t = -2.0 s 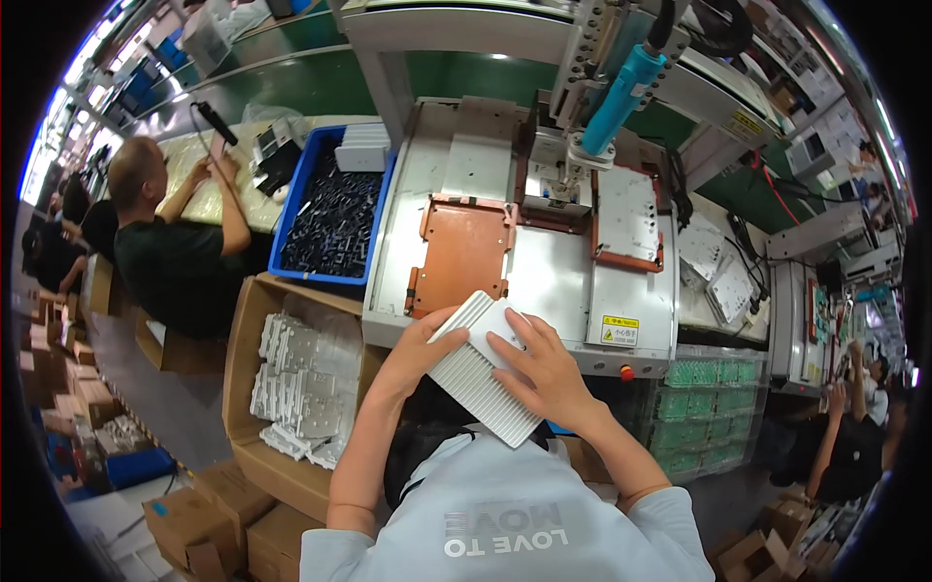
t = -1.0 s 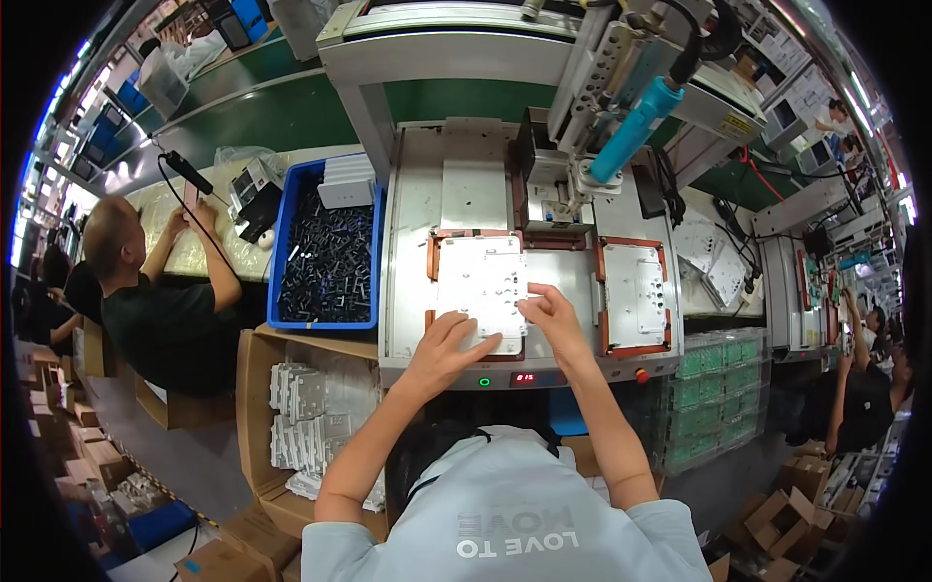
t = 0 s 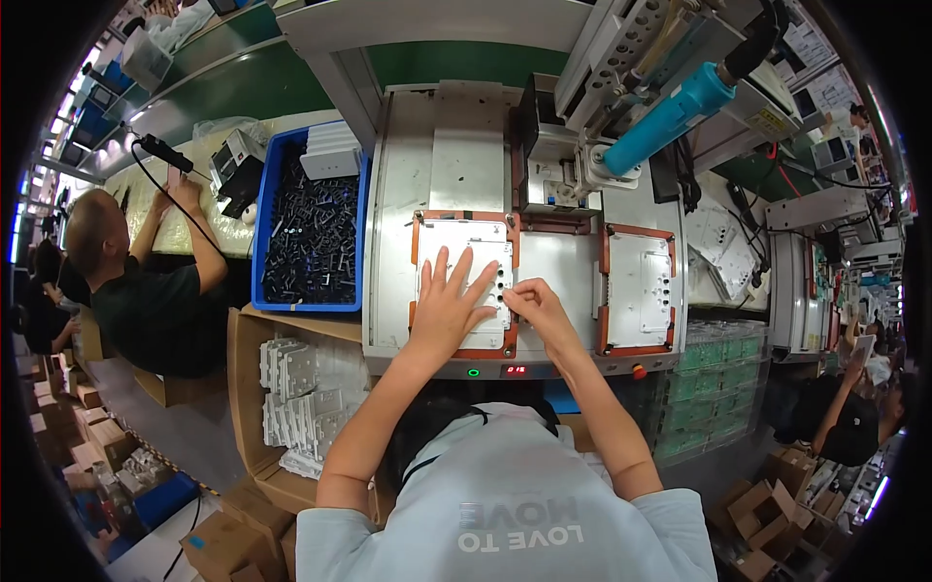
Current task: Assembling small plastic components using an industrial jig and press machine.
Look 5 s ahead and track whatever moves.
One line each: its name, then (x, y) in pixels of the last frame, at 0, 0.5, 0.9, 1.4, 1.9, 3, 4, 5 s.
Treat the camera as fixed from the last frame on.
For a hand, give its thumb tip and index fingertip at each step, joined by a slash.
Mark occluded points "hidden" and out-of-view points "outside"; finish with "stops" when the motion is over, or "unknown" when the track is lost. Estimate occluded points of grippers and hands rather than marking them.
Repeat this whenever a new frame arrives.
white ribbed housing plate: (463, 284) (464, 285) (459, 282) (458, 281) (462, 279) (462, 237) stops
left hand: (487, 305)/(490, 265) (491, 310)/(492, 260) (489, 305)/(489, 257) (486, 302)/(489, 257) (489, 301)/(492, 255) (380, 350)/(371, 329) (428, 346)/(419, 337) (415, 362)/(395, 332)
right hand: (509, 294)/(510, 293) (507, 223)/(501, 210) (506, 329)/(516, 312) (499, 344)/(507, 334) (516, 249)/(528, 232) (500, 219)/(496, 210) (521, 369)/(518, 364) (476, 372)/(484, 376)

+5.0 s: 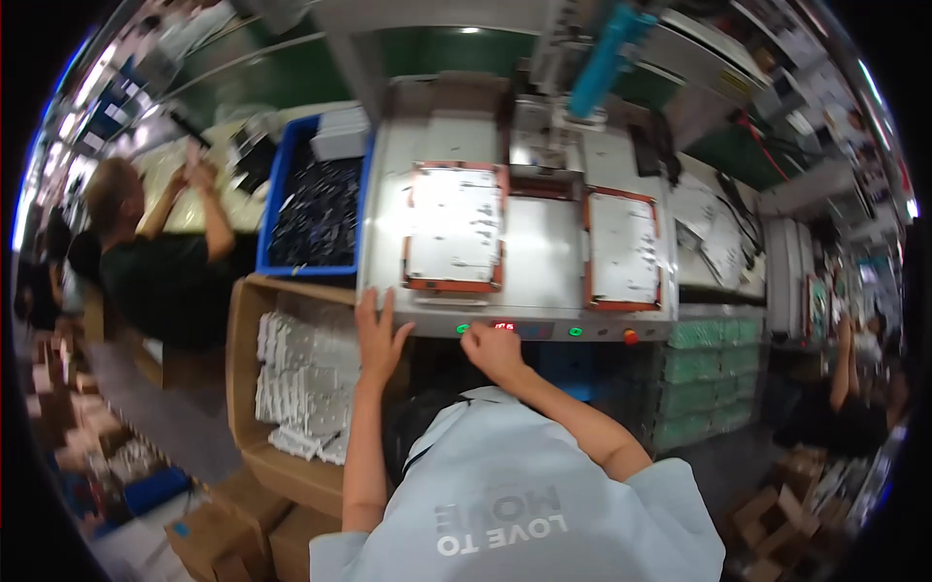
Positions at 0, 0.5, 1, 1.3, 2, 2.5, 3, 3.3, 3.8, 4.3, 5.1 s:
white ribbed housing plate: (623, 247) (623, 247) (623, 247) (605, 246) (633, 229) (712, 248) (720, 240) (720, 240) hidden hidden hidden
white ribbed housing plate: hidden hidden hidden hidden hidden hidden hidden hidden hidden (313, 439) (356, 451)
small black plastic insert: hidden hidden hidden hidden hidden hidden hidden hidden hidden (358, 214) (339, 256)
left hand: (407, 324)/(389, 290) (397, 324)/(381, 290) (391, 324)/(375, 290) (385, 325)/(367, 292) (381, 325)/(358, 291) (378, 337)/(358, 303) (374, 341)/(346, 321) (353, 401)/(334, 400) (379, 429)/(372, 426) (344, 453)/(325, 447) (348, 455)/(337, 460)
right hand: (466, 334)/(475, 341) (633, 315)/(632, 319) (645, 244)/(656, 241) (627, 196)/(636, 200) (638, 249)/(646, 248) (725, 273)/(724, 274) (734, 260)/(735, 254) (604, 251)/(599, 236) (353, 232)/(349, 222) (361, 220)/(359, 214) (338, 259)/(340, 246)

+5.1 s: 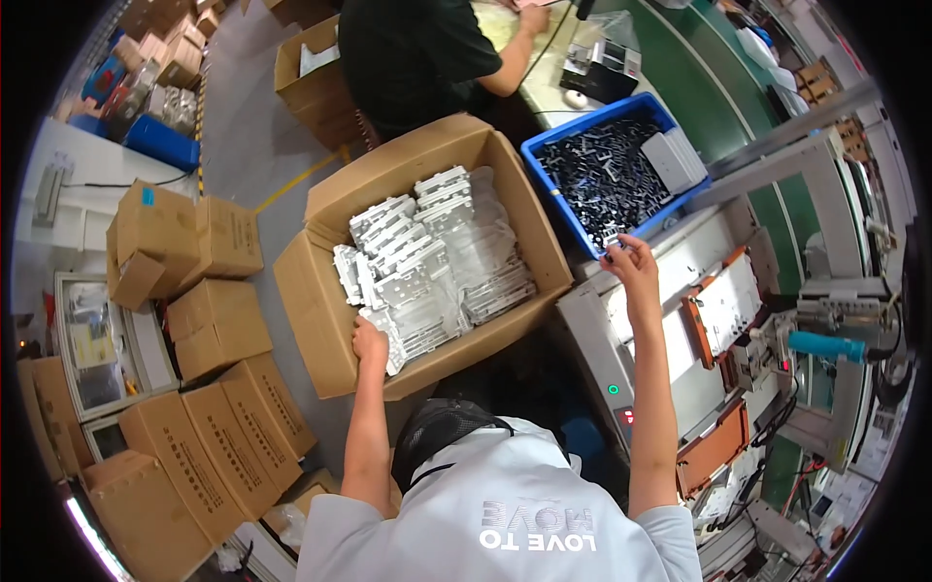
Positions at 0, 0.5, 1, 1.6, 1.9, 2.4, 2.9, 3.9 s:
white ribbed housing plate: (383, 335) (389, 328) (384, 226) (380, 205) (383, 351) (435, 346) (450, 353) (453, 294)
small black plastic insert: (613, 243) (635, 302) (605, 308) (579, 326) (586, 331) (497, 343) (494, 349) (480, 292)
left hand: (375, 330)/(360, 322) (362, 315)/(363, 316) (360, 247)/(355, 235) (344, 243)/(341, 234) (344, 274)/(362, 264) (415, 251)/(446, 279) (433, 247)/(468, 292) (433, 292)/(430, 271)
right hand: (615, 247)/(618, 236) (637, 302)/(637, 287) (607, 310)/(610, 295) (587, 326)/(584, 308) (599, 326)/(589, 311) (497, 352)/(505, 344) (494, 351)/(504, 334) (629, 177)/(636, 173)

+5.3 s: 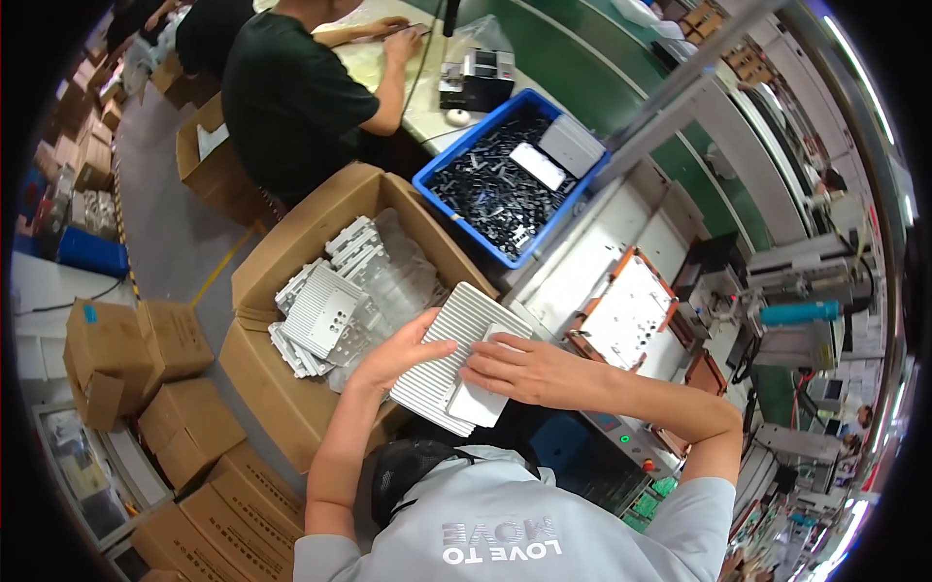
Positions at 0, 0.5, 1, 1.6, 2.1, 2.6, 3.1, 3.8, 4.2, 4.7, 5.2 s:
white ribbed housing plate: (460, 358) (542, 408) (602, 433) (676, 425) (697, 405) (687, 398) (693, 400) (692, 399) (708, 388) stops
small white cover plate: (484, 390) (536, 435) (574, 451) hidden hidden hidden hidden hidden hidden hidden hidden
left hand: (456, 346)/(459, 315) (536, 389)/(538, 357) (599, 408)/(601, 384) (663, 391)/(651, 379) (669, 445)/(697, 430) (655, 440)/(679, 413) (658, 440)/(685, 415) (659, 439)/(686, 414) (625, 415)/(645, 411) (465, 332)/(471, 322) (321, 345)/(302, 324)
right hand: (509, 380)/(467, 366) (574, 431)/(547, 413) (615, 460)/(604, 444) (667, 460)/(675, 442) (707, 417)/(700, 409) (711, 404)/(710, 403) (711, 379)/(711, 375) (668, 449)/(676, 448) (633, 455)/(635, 456) (614, 424)/(612, 429) (627, 358)/(625, 367)

